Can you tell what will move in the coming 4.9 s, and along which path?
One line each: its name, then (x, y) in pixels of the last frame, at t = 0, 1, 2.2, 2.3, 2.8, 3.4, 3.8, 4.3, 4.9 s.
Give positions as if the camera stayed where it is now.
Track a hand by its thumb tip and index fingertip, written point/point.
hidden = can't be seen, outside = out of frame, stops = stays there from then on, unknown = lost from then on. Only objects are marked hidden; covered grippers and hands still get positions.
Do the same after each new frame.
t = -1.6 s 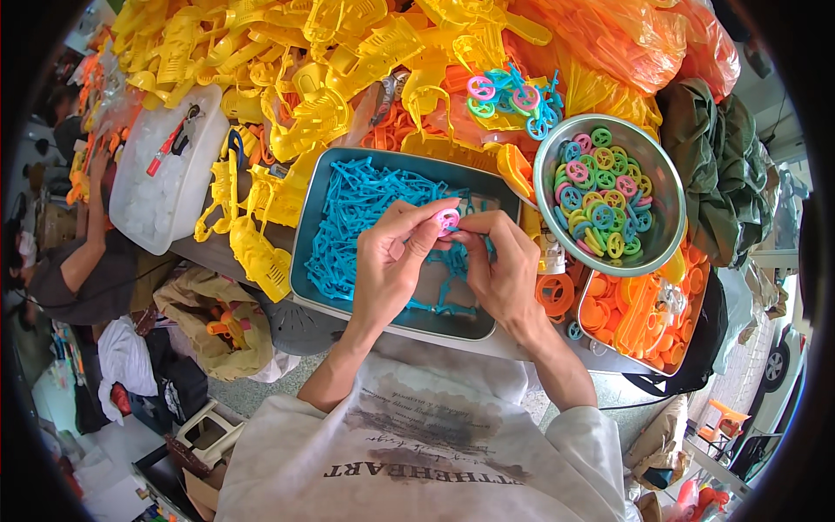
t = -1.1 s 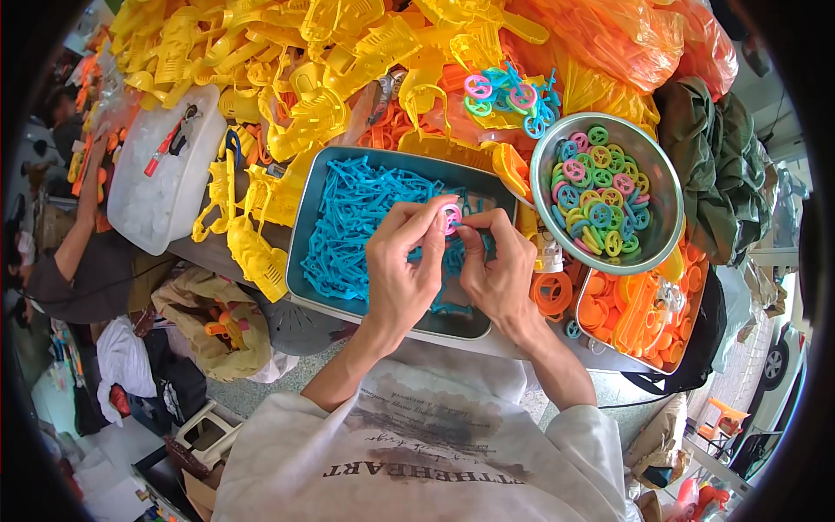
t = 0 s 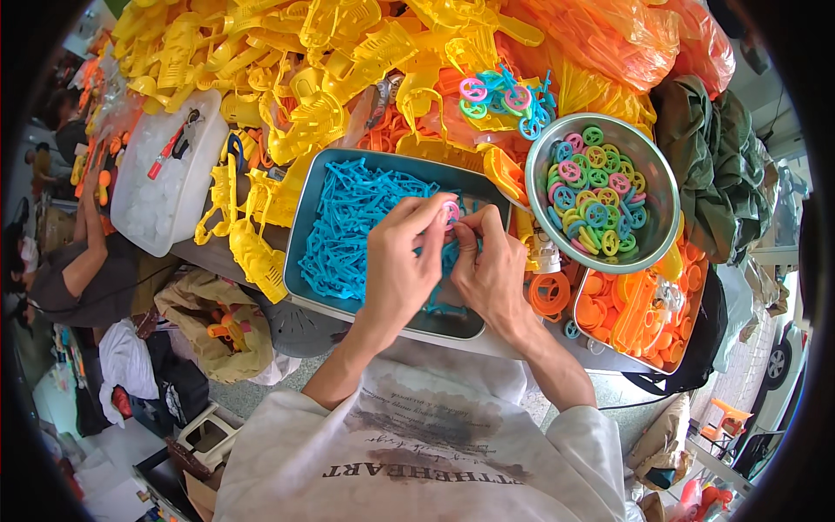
left hand: (446, 217)/(450, 197) (427, 231)/(453, 205) (442, 233)/(444, 201) (440, 232)/(444, 200) (439, 222)/(442, 201) (434, 227)/(439, 197) (437, 230)/(443, 208) (445, 233)/(448, 208) (440, 223)/(426, 201)

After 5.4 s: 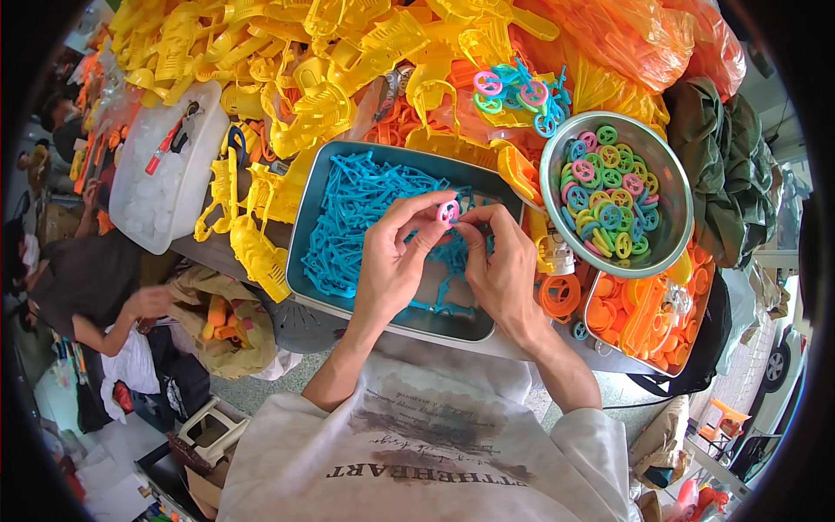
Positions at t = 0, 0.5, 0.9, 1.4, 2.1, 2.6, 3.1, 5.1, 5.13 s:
left hand: (450, 224)/(450, 197) (457, 232)/(452, 210) (450, 227)/(447, 206) (439, 225)/(429, 199) (444, 237)/(439, 205) (444, 232)/(452, 200) (446, 230)/(455, 200) (439, 241)/(452, 205) (439, 240)/(452, 205)

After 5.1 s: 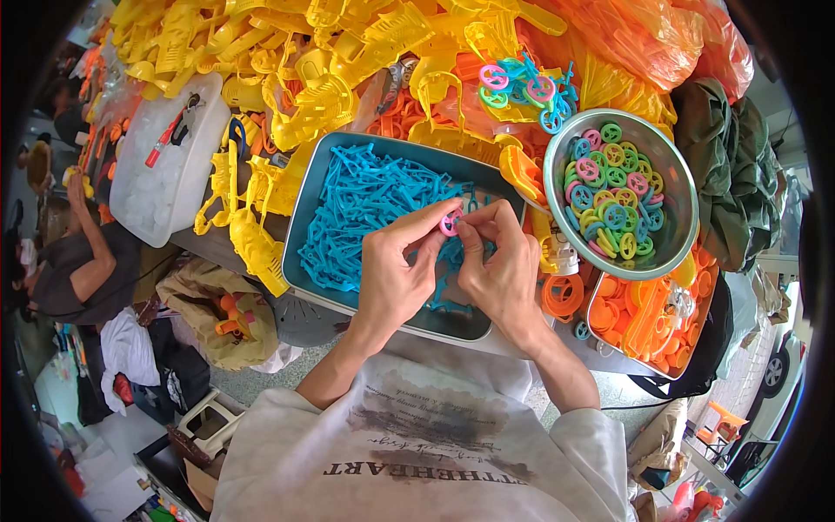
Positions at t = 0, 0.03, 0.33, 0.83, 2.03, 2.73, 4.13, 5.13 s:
pink toy wheel: (450, 223) (450, 223) (451, 218) (457, 218) (467, 215) (441, 207) (456, 202) hidden
pink toy wheel: (587, 168) (587, 168) (587, 168) (587, 168) (587, 168) (587, 168) (423, 226) (422, 225)
left hand: (440, 236)/(453, 201) (441, 236)/(454, 201) (444, 233)/(454, 197) (444, 226)/(447, 189) (449, 231)/(455, 210) (428, 213)/(436, 203) (406, 233)/(416, 209) (414, 226)/(420, 204)
right hand: (466, 227)/(474, 223) (467, 226)/(475, 224) (463, 225)/(478, 224) (460, 227)/(466, 203) (458, 235)/(459, 195) (461, 227)/(476, 179) (453, 236)/(458, 206) (460, 246)/(454, 240)

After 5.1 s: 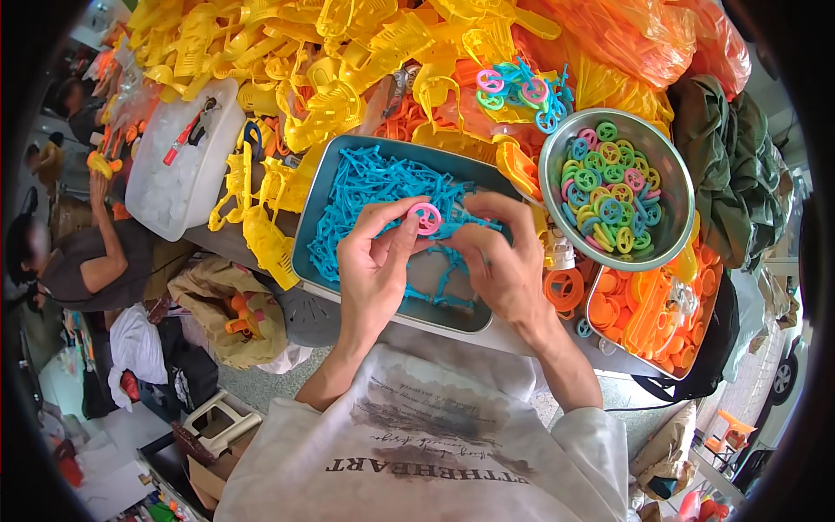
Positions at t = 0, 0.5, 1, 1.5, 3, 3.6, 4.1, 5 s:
pink toy wheel: hidden hidden hidden hidden (472, 241) (459, 248) (458, 247) (450, 241)
pink toy wheel: (424, 218) (443, 219) (438, 214) (442, 216) (437, 206) (439, 207) (440, 210) (446, 202)
left hand: (416, 218)/(423, 199) (436, 231)/(440, 203) (430, 218)/(431, 192) (434, 215)/(441, 194) (439, 210)/(436, 200) (433, 209)/(436, 192) (437, 214)/(442, 195) (444, 211)/(448, 188)
right hand: (461, 241)/(455, 232) (468, 232)/(459, 227) (468, 234)/(470, 219) (472, 234)/(470, 221) (453, 233)/(458, 220) (455, 232)/(454, 217) (464, 232)/(461, 217) (455, 222)/(458, 204)

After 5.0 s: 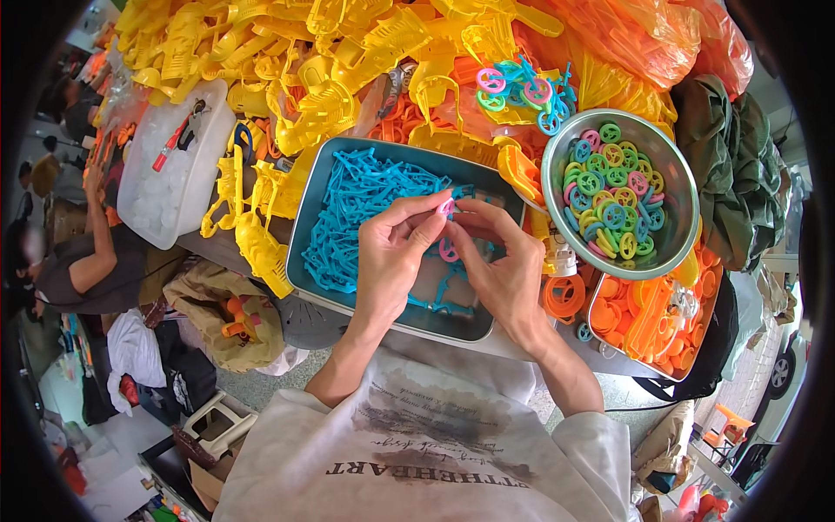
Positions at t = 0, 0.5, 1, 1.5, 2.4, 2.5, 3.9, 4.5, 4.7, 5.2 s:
pink toy wheel: (449, 248) (446, 252) (439, 251) (435, 251) (469, 281) (469, 280) (409, 219) (421, 222) stops
pink toy wheel: (445, 207) (446, 211) (442, 214) (431, 202) (451, 224) (451, 223) (454, 232) (471, 231) stops
blue toy bicycle frame: (449, 228) (448, 226) (447, 223) (446, 221) (462, 242) (462, 241) (442, 220) (452, 218) stops
left hand: (442, 217)/(446, 192) (443, 222)/(449, 201) (443, 224)/(449, 197) (424, 206)/(424, 184) (444, 231)/(447, 199) (443, 229)/(445, 198) (424, 228)/(414, 207) (428, 231)/(421, 212) (426, 224)/(421, 209) (431, 223)/(423, 216)
right hand: (454, 228)/(457, 210) (456, 235)/(457, 216) (457, 234)/(461, 214) (450, 237)/(463, 212) (462, 244)/(451, 259) (462, 244)/(451, 259) (460, 232)/(471, 200) (458, 235)/(462, 222) (460, 233)/(464, 218) (463, 233)/(467, 217)

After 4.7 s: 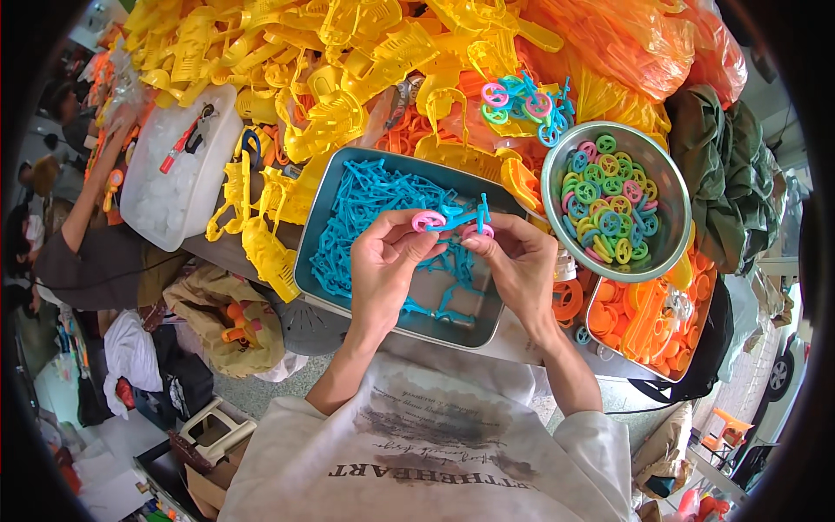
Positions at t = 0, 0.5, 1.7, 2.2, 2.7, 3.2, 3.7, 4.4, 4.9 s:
pink toy wheel: (428, 222) (430, 222) (495, 67) stops
pink toy wheel: (478, 234) (479, 238) (529, 97) stops
blue toy bicycle frame: (458, 218) (459, 222) (517, 79) stops
blue toy bicycle frame: hidden hidden hidden (441, 224) (448, 241) (457, 234) (459, 227) (538, 231) (482, 232)
left hand: (432, 230)/(428, 217) (438, 229)/(430, 222) (414, 214)/(415, 203) (436, 226)/(431, 208) (433, 239)/(428, 225) (314, 222)/(314, 210) (311, 237)/(314, 220) (438, 255)/(450, 237) (421, 274)/(434, 252)
right hand: (465, 239)/(468, 225) (468, 239)/(471, 224) (459, 222)/(454, 210) (447, 242)/(446, 220) (456, 249)/(463, 233) (463, 238)/(468, 229) (459, 240)/(471, 223) (533, 244)/(549, 234) (492, 241)/(508, 231)

